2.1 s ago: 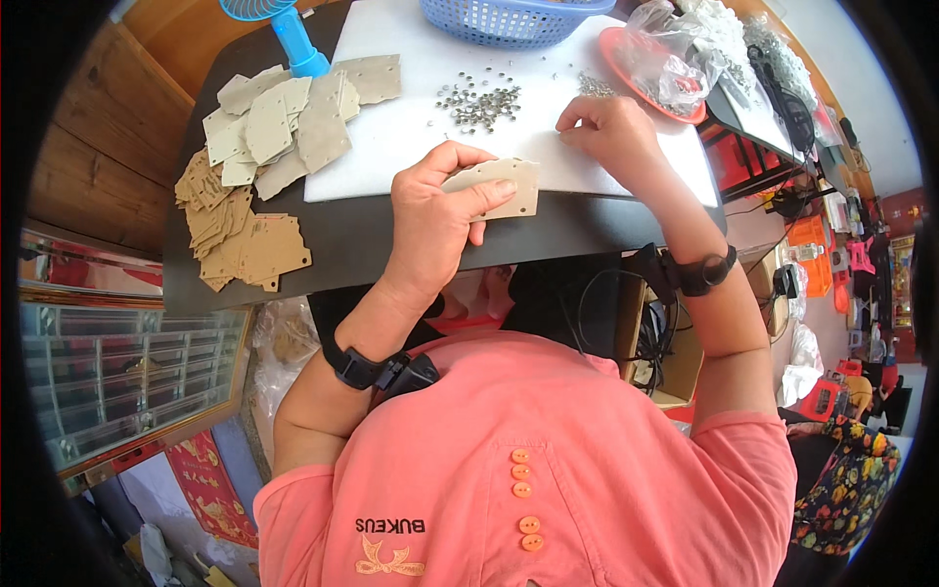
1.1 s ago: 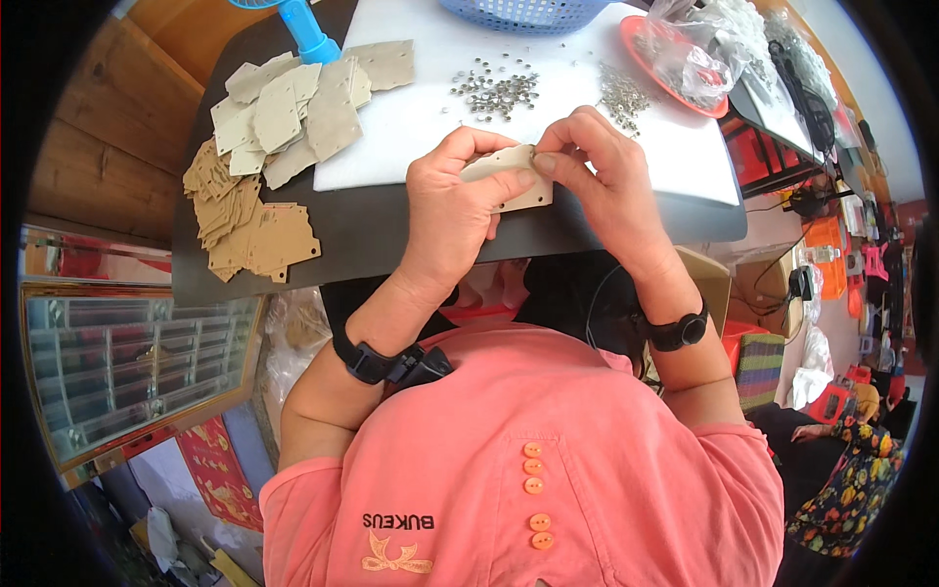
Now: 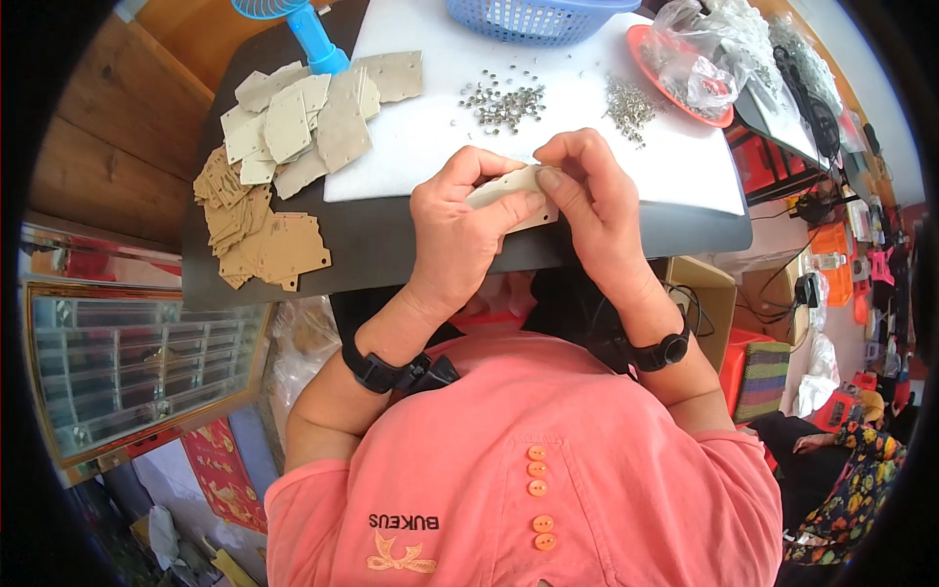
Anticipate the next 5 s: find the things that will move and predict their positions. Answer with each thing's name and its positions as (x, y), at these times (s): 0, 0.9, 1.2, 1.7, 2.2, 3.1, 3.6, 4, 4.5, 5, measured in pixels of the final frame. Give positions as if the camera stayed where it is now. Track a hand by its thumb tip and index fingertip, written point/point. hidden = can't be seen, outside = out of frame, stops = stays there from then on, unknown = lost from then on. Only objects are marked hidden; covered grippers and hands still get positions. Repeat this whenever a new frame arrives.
beige leather piece with punched holes: (512, 198) (513, 200) (514, 203) (521, 207) (527, 228) (535, 197) (534, 195) (540, 212) (534, 196) (532, 195)
small metal rivet: (537, 166) (546, 177) (548, 179) (565, 188) hidden hidden hidden hidden hidden hidden
left hand: (536, 193)/(522, 177) (534, 200)/(521, 190) (532, 203)/(522, 192) (542, 213)/(536, 192) (548, 236)/(545, 214) (523, 200)/(528, 171) (513, 194)/(521, 156) (525, 217)/(535, 186) (513, 199)/(518, 166) (513, 198)/(517, 166)
right hand: (548, 178)/(549, 162) (557, 188)/(565, 175) (559, 187)/(567, 177) (568, 199)/(577, 182) (571, 220)/(591, 206) (579, 186)/(575, 176) (578, 185)/(570, 171) (579, 188)/(568, 173) (655, 151)/(650, 144) (646, 146)/(642, 139)

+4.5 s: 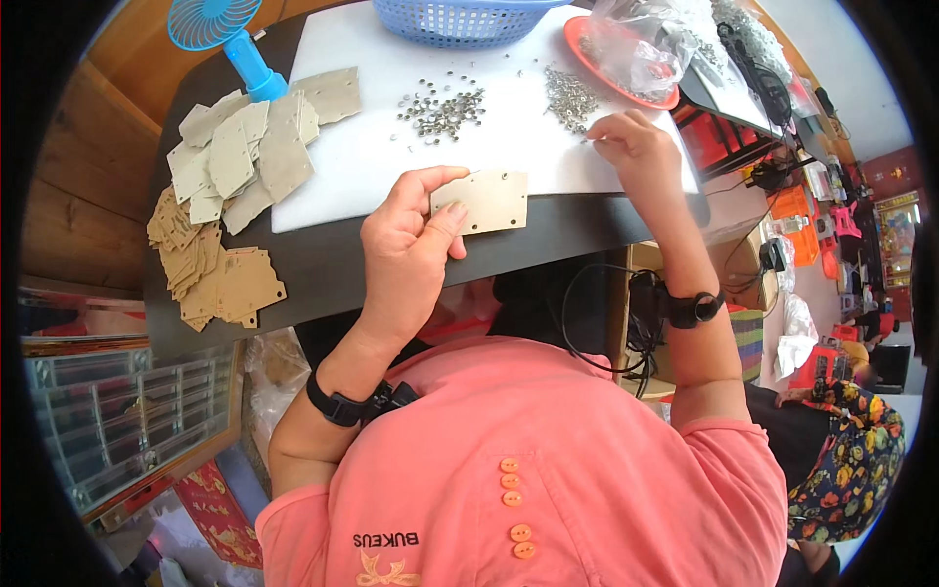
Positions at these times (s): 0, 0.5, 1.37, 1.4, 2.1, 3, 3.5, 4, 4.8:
right hand: (602, 140)/(596, 134) (593, 136)/(588, 130) (558, 150)/(560, 146) (557, 149)/(559, 145) (552, 144)/(547, 139) (558, 142)/(556, 130) (543, 135)/(544, 133) (544, 142)/(546, 137) (524, 137)/(517, 138)

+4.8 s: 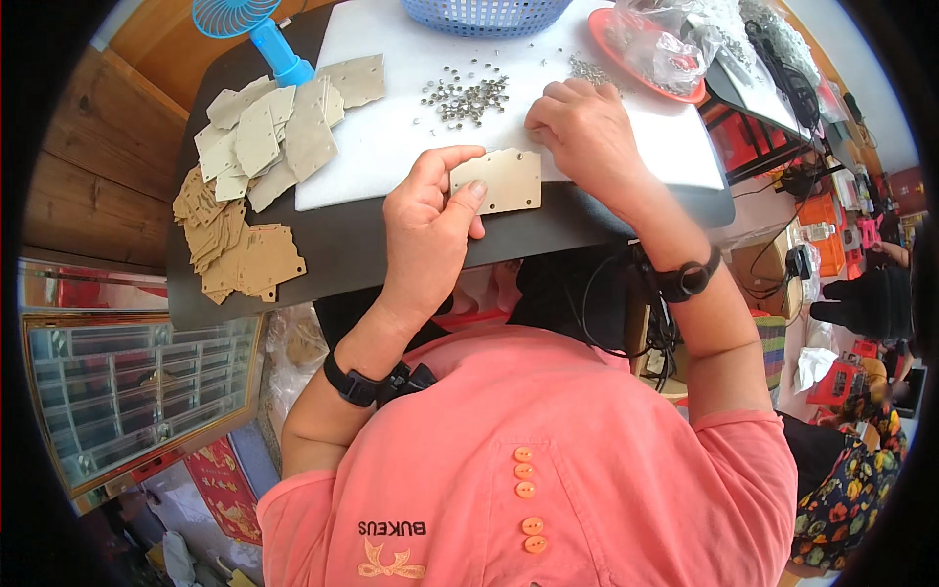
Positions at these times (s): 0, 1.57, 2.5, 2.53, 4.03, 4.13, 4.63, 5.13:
small metal rivet: hidden (489, 155) (515, 158) (514, 157) stops
right hand: (546, 126)/(539, 127) (504, 168)/(500, 152) (556, 144)/(548, 133) (568, 128)/(561, 119) (558, 123)/(553, 123) (558, 120)/(551, 121) (574, 122)/(566, 114) (563, 121)/(560, 115)

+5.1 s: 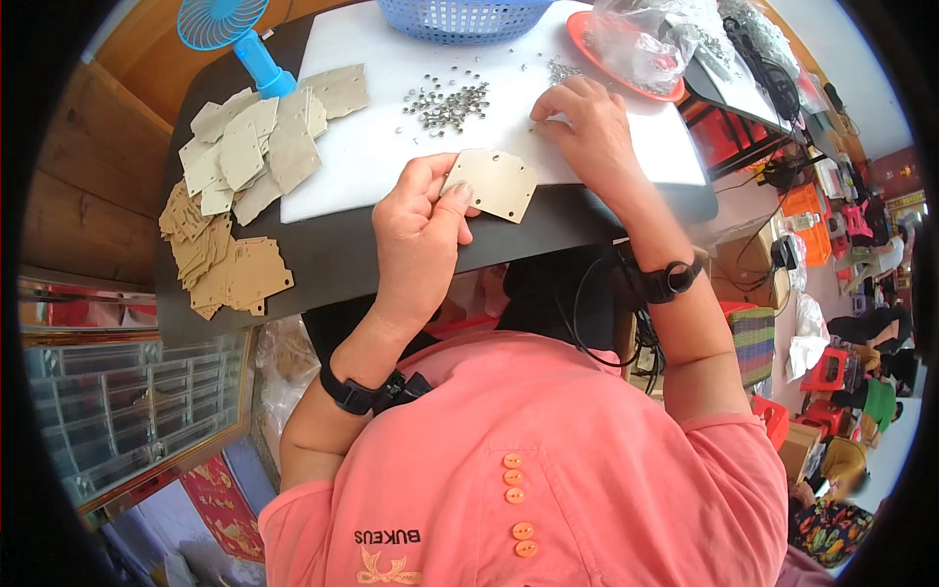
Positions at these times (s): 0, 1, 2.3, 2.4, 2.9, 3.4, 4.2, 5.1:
beige leather piece with punched holes: (491, 183) (491, 181) (475, 187) (475, 186) (486, 193) (485, 195) (488, 189) (514, 195)
small metal rivet: (534, 122) hidden hidden hidden (466, 161) (469, 163) hidden hidden
left hand: (466, 186)/(468, 161) (461, 184)/(459, 155) (473, 180)/(472, 165) (473, 181)/(474, 163) (476, 186)/(477, 163) (477, 186)/(479, 164) (489, 183)/(492, 165) (491, 181)/(496, 166)
right hand: (547, 125)/(544, 119) (544, 127)/(537, 119) (478, 168)/(480, 155) (476, 168)/(478, 156) (478, 167)/(483, 155) (481, 168)/(488, 159) (487, 166)/(486, 155) (499, 160)/(494, 149)

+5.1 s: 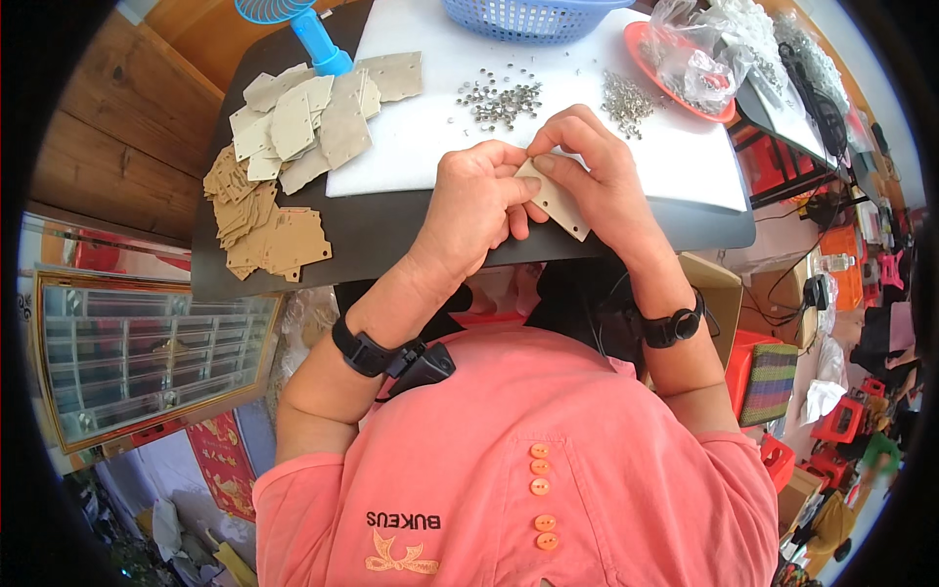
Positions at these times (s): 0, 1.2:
right hand: (543, 160)/(540, 149) (547, 176)/(551, 171)

